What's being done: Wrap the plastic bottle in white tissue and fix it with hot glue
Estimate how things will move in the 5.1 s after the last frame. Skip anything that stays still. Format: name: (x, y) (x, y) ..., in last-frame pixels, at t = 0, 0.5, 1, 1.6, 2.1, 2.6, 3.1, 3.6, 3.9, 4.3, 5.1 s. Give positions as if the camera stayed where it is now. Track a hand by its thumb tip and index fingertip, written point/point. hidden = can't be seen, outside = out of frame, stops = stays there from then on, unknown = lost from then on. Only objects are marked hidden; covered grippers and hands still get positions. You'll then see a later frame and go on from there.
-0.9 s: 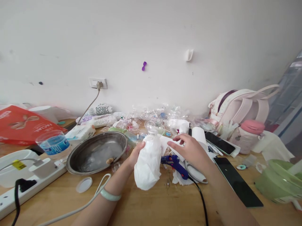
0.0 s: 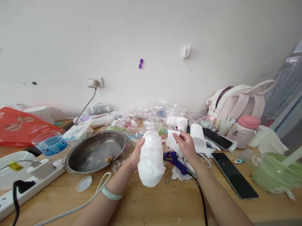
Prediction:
tissue-wrapped plastic bottle: (151, 157) (149, 158) (147, 147) (156, 165) (157, 167) (157, 168) (157, 167) (156, 168) (156, 167) (155, 167) (157, 168)
blue hot glue gun: (173, 158) (173, 158) (173, 155) (181, 145) stops
small white tissue piece: (172, 139) (164, 137) stops
left hand: (146, 138)/(163, 137) (144, 136)/(158, 142) (137, 132)/(148, 131) (150, 145)/(160, 151) (153, 147)/(162, 155) (153, 147)/(163, 153) (153, 147)/(163, 153) (152, 147)/(162, 153) (152, 146)/(162, 152) (150, 146)/(162, 151) (152, 147)/(163, 154)
right hand: (173, 134)/(174, 140) (177, 132)/(170, 138) (171, 160)/(172, 160) (177, 149)/(174, 154) (175, 152)/(178, 157) (176, 152)/(179, 156) (175, 152)/(174, 155) (175, 152)/(177, 155) (175, 152)/(178, 155) (176, 152)/(178, 154) (175, 152)/(177, 153)

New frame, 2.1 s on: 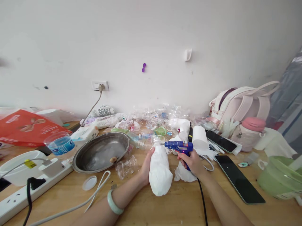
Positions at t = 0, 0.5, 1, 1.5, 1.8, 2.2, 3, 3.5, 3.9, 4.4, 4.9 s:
left hand: (155, 148)/(164, 156) (155, 148)/(165, 154) (155, 148)/(164, 154) (155, 148)/(164, 154) (154, 147)/(164, 153) (153, 147)/(164, 153) (155, 148)/(165, 155) (156, 149)/(165, 156) (160, 149)/(164, 152) (162, 150)/(162, 148) (161, 150)/(162, 149)

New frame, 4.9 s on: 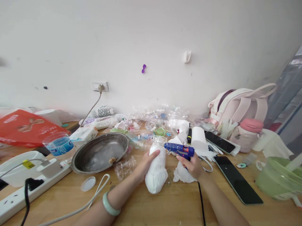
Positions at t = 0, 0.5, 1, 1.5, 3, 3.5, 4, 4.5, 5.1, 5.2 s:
tissue-wrapped plastic bottle: (157, 168) (156, 166) (154, 166) (147, 162) (161, 177) (162, 175) (162, 176) (161, 174) (158, 173) (158, 173)
blue hot glue gun: (182, 151) (183, 150) (186, 147) (171, 155) (175, 165) stops
left hand: (160, 150)/(161, 150) (155, 148)/(162, 153) (150, 145)/(161, 150) (138, 142)/(154, 144) (156, 154)/(168, 162) (159, 155)/(168, 162) (161, 156)/(167, 158) (159, 154)/(165, 153) (157, 153)/(158, 150) (158, 153)/(157, 150)
right hand: (177, 156)/(177, 157) (178, 155)/(179, 156) (179, 151)/(181, 154) (168, 160)/(166, 156) (167, 140)/(159, 140) (165, 139)/(160, 138) (165, 140)/(165, 141) (164, 146)/(163, 141) (162, 146)/(163, 140) (162, 146)/(163, 141)

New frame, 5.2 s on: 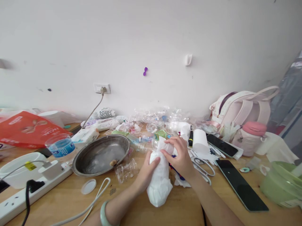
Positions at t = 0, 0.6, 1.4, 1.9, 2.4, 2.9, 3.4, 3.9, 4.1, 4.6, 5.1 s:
tissue-wrapped plastic bottle: (159, 176) (157, 172) (154, 172) (154, 178) (152, 181) (152, 183) (152, 183) (154, 179) stops
small white tissue piece: (165, 146) (165, 147) (161, 148) (162, 146) (157, 142) (158, 143) (157, 142) (157, 144) (160, 148) (162, 152) (161, 151)
left hand: (159, 156)/(158, 152) (160, 157)/(155, 154) (155, 152)/(154, 152) (155, 150)/(160, 148) (154, 149)/(161, 154) (152, 150)/(164, 156) (151, 149)/(163, 161) (153, 150)/(161, 148) (155, 154)/(161, 147) (158, 155)/(163, 150) (158, 155)/(162, 150)
right hand: (163, 149)/(165, 143) (163, 149)/(167, 144) (159, 151)/(163, 146) (161, 150)/(162, 145) (163, 149)/(161, 143) (161, 150)/(169, 139) (162, 149)/(168, 139) (164, 151)/(161, 143) (165, 148)/(165, 147) (169, 148)/(166, 154) (167, 147)/(165, 150)

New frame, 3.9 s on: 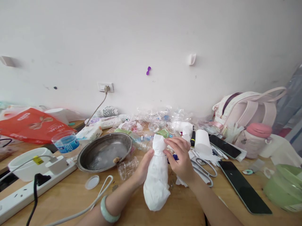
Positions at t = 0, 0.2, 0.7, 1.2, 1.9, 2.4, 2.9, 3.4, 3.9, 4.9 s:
small white tissue piece: (159, 143) (163, 148) (165, 151) (164, 150) (165, 151) (165, 151) (165, 151) (161, 145) stops
left hand: (155, 149)/(163, 147) (158, 153)/(164, 147) (161, 154)/(165, 149) (161, 154)/(165, 150) (161, 155)/(165, 153) (159, 154)/(164, 154) (161, 154)/(168, 163) (156, 149)/(166, 162) (157, 150)/(164, 157) (158, 150)/(163, 158)
right hand: (166, 150)/(164, 142) (168, 148)/(167, 147) (171, 147)/(168, 153) (170, 147)/(168, 149) (168, 146)/(168, 153) (171, 144)/(171, 146) (171, 144)/(171, 151) (168, 146)/(167, 143) (163, 150)/(167, 142) (162, 148)/(170, 139)

